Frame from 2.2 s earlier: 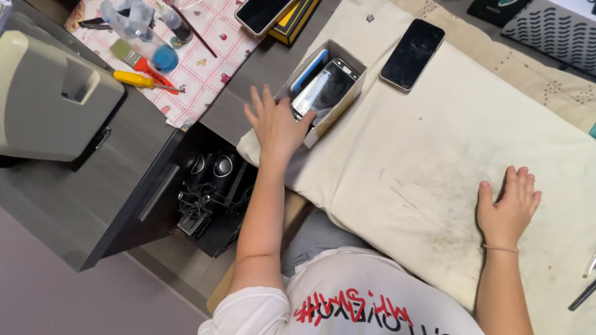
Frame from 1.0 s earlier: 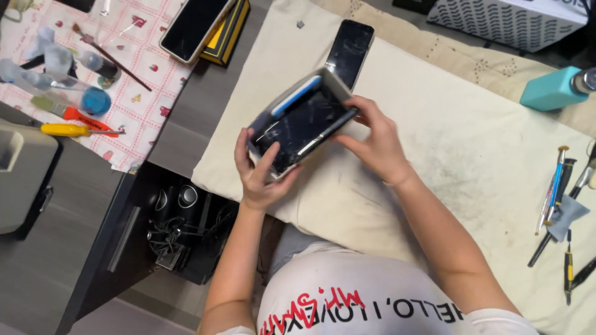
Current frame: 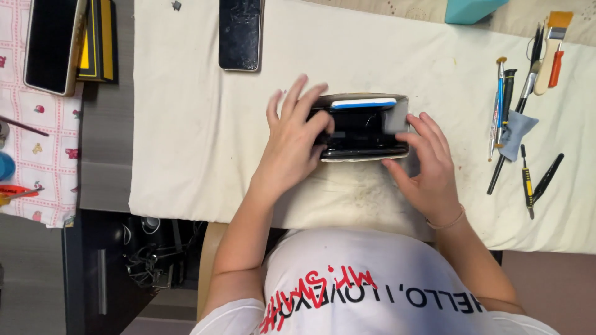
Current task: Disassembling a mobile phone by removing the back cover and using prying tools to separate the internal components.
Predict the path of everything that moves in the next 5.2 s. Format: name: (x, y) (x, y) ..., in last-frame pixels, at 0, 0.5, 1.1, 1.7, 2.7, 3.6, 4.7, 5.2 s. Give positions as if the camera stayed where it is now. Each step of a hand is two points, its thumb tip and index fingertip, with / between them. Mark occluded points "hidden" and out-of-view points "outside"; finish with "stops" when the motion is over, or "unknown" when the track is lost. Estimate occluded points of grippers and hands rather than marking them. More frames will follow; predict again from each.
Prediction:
cardboard box: (359, 128) (351, 129) (357, 130) (358, 127) (358, 127) (355, 133) (346, 136) (351, 135)
dark gray phone with broken screen: (359, 141) (393, 124) (438, 102) (417, 139) (418, 131) stops
black phone with logo and cracked screen: (363, 152) (347, 135) (483, 97) (442, 112) stops
silver-gray phone: hidden hidden (348, 132) (339, 130) (248, 128) (244, 132) stops
gold Samsung phone: hidden hidden hidden hidden hidden (357, 149) (359, 156) (380, 179)
dark blue phone: hidden hidden hidden (385, 130) (332, 132) (354, 155) hidden (378, 151)
left hand: (321, 151)/(326, 132) (302, 115)/(309, 96) (322, 138)/(313, 123) (329, 116)/(320, 134) (243, 162)/(220, 122) (315, 165)/(312, 152) (334, 202)/(315, 144) (334, 216)/(320, 157)
right hand: (383, 158)/(398, 136) (370, 163)/(375, 141) (489, 124)/(483, 98) (442, 138)/(449, 129) (350, 138)/(355, 114) (381, 146)/(385, 124) (382, 160)/(382, 166) (413, 179)/(419, 184)

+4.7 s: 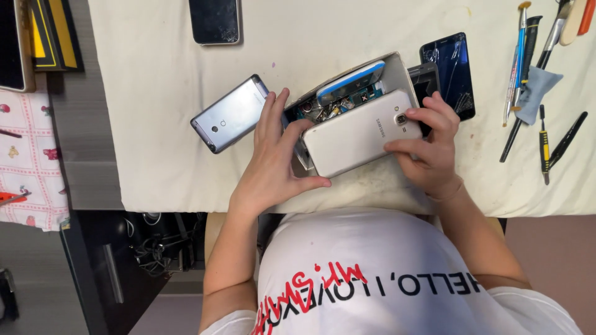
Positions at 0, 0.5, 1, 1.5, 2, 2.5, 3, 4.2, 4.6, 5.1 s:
dark gray phone with broken screen: (425, 84) (425, 84) (425, 84) (425, 84) (425, 84) (425, 84) (425, 84) (425, 84) (426, 105) (470, 90)
black phone with logo and cracked screen: (450, 74) (450, 74) (450, 74) (450, 74) (450, 74) (450, 74) (453, 76) (475, 64) (463, 84) (463, 84)
silver-gray phone: (231, 114) (231, 114) (231, 114) (231, 114) (231, 114) (231, 114) (237, 113) (235, 107) (378, 101) (369, 115)
gold Samsung phone: (361, 133) (386, 157) (416, 193) (374, 203) (370, 225) (353, 196) (350, 190) stops
dark blue phone: hidden (383, 128) (357, 126) (355, 128) (366, 216) (351, 177) (350, 167) stops
left hand: (337, 190)/(312, 125) (338, 204)/(319, 139) (329, 139)/(322, 137) (320, 150)/(320, 141) (331, 251)/(337, 229) (313, 179)/(311, 175) (239, 145)/(190, 119) (231, 117)/(178, 86) (353, 108)/(370, 85) (342, 113)/(359, 90)
right hand: (388, 137)/(388, 144) (423, 157)/(429, 161) (443, 200)/(469, 187) (411, 189)/(421, 191) (401, 226)/(419, 212) (373, 181)/(381, 173) (460, 123)/(472, 106) (461, 99)/(474, 74) (405, 125)/(449, 103) (476, 109)/(498, 87)

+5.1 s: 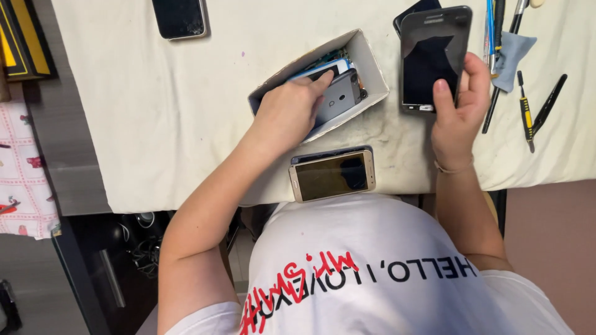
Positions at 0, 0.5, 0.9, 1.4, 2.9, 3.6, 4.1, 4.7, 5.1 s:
dark gray phone with broken screen: (433, 61) (388, 55) (477, 57) (470, 63) (325, 99) (325, 99) (325, 99) hidden hidden
gold Samsung phone: (332, 175) (332, 175) (332, 175) (332, 175) (315, 167) (327, 193) (304, 123) (296, 115) (343, 110)
dark blue phone: (331, 154) (331, 154) (331, 154) (331, 154) (312, 191) (299, 193) (290, 106) (267, 129) hidden
small white and blue phone: (326, 72) (321, 67) (336, 84) (332, 82) (190, 133) (192, 142) (190, 144) (244, 102) (328, 75)
left hand: (313, 98)/(329, 73) (315, 98)/(315, 85) (314, 101)/(323, 79) (336, 118)/(319, 106) (205, 173)/(155, 147) (201, 179)/(155, 160) (196, 185)/(149, 167) (237, 144)/(219, 103) (305, 92)/(323, 73)
right hand: (443, 80)/(462, 56) (419, 65)/(424, 36) (497, 77)/(525, 45) (491, 83)/(518, 51) (325, 183)/(317, 150) (333, 194)/(335, 176) (318, 112)/(313, 93) (310, 111)/(303, 97) (399, 83)/(394, 77)

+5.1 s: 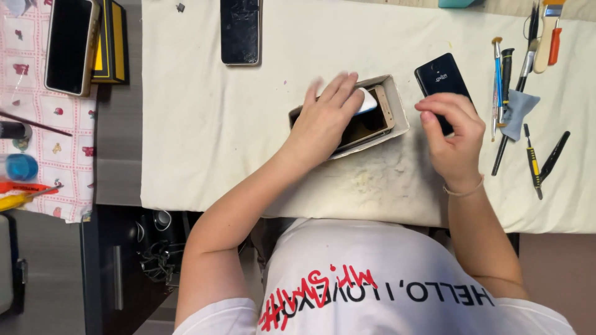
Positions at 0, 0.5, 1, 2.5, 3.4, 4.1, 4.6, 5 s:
cardboard box: (349, 118) (347, 113) (171, 113) (177, 112) stops
black phone with logo and cracked screen: (443, 86) (443, 86) (454, 93) (408, 84) (366, 64) (374, 67) (376, 67) (370, 70)
small white and blue phone: (359, 102) (166, 96) stops
yellow and black pry tool: (533, 163) (533, 163) (533, 163) (572, 138) (413, 72) (430, 70) (426, 80) (418, 83)
left hand: (340, 111)/(358, 97) (352, 150)/(372, 81) (199, 111)/(113, 80) (404, 89)/(416, 62) (359, 43)/(364, 61) (370, 48)/(384, 60) (375, 49)/(388, 63) (366, 44)/(388, 66)
right hand: (422, 111)/(418, 106) (441, 123)/(435, 119) (437, 126)/(471, 105) (563, 149)/(560, 146) (395, 59)/(399, 49) (402, 59)/(400, 56) (395, 64)/(402, 60) (386, 69)/(390, 68)

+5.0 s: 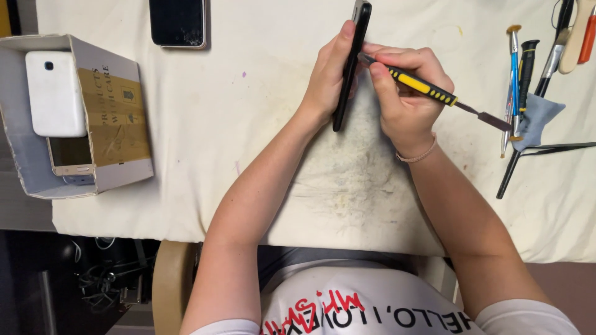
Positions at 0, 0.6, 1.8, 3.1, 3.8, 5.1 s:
black phone with logo and cracked screen: (351, 65) (347, 62) (324, 56) (338, 46) (373, 102) (344, 90)
yellow and black pry tool: (422, 87) (412, 89) (388, 106) (415, 92) (415, 117) (439, 104)
left hand: (347, 24)/(379, 57) (340, 17)/(370, 66) (308, 8)/(322, 49) (310, 5)/(346, 40) (377, 55)/(387, 109) (325, 46)/(317, 76)
right hand: (375, 63)/(382, 61) (367, 67)/(372, 65) (343, 91)/(350, 90) (374, 72)/(379, 65) (404, 95)/(406, 60) (394, 79)/(402, 71)

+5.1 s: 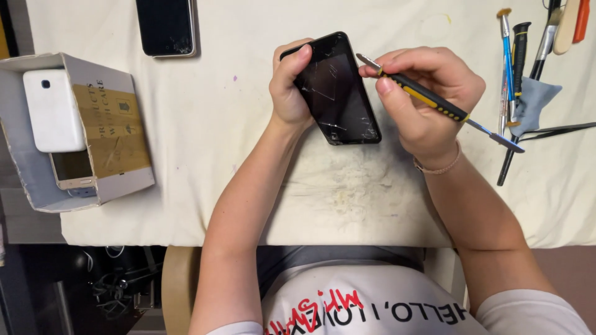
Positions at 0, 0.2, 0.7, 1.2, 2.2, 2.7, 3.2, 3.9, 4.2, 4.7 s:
black phone with logo and cracked screen: (333, 89) (333, 90) (328, 77) (292, 89) (332, 33) (334, 33) (339, 29) (342, 28) (342, 24) (341, 22)
yellow and black pry tool: (428, 98) (425, 103) (420, 99) (369, 103) (408, 22) (404, 26) (392, 33) (374, 33) (354, 46) (361, 64)
left hand: (311, 47)/(306, 77) (309, 49)/(301, 75) (294, 34)/(308, 56) (237, 19)/(279, 55) (323, 49)/(333, 10) (320, 53)/(336, 20) (322, 52)/(338, 20) (322, 63)/(340, 22) (317, 61)/(335, 15) (314, 66)/(333, 12)
right hand: (382, 75)/(389, 67) (375, 80)/(378, 73) (380, 71)/(389, 69) (351, 95)/(336, 86) (424, 29)/outside (405, 37)/(402, 7) (396, 45)/(382, 21) (383, 43)/(372, 32) (365, 56)/(353, 44) (356, 63)/(346, 50)

